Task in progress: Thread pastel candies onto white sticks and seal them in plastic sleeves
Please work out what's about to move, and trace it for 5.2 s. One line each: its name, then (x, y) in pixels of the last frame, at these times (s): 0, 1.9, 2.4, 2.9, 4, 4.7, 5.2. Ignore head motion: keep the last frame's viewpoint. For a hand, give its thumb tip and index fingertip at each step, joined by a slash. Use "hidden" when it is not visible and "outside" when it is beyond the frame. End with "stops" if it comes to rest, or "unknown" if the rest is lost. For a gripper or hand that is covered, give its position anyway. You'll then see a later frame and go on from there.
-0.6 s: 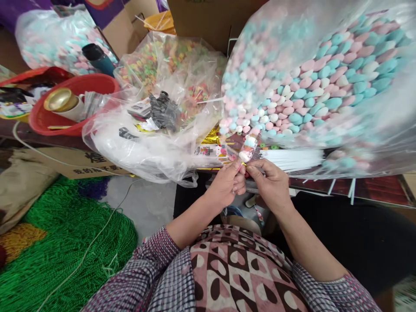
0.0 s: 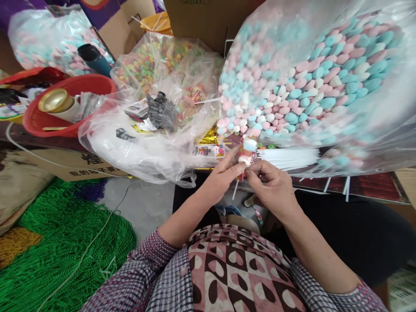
wrapped pastel candy skewer: (248, 151) outside hidden hidden hidden hidden hidden
clear printed plastic sleeve: hidden hidden hidden hidden (249, 170) (257, 175) (262, 177)
left hand: (245, 160)/(251, 148) (211, 151)/(214, 146) (215, 151)/(211, 146) (209, 146)/(207, 146) (247, 165)/(241, 174) (255, 176)/(252, 170) (257, 164)/(245, 179)
right hand: (250, 171)/(250, 176) outside outside unknown

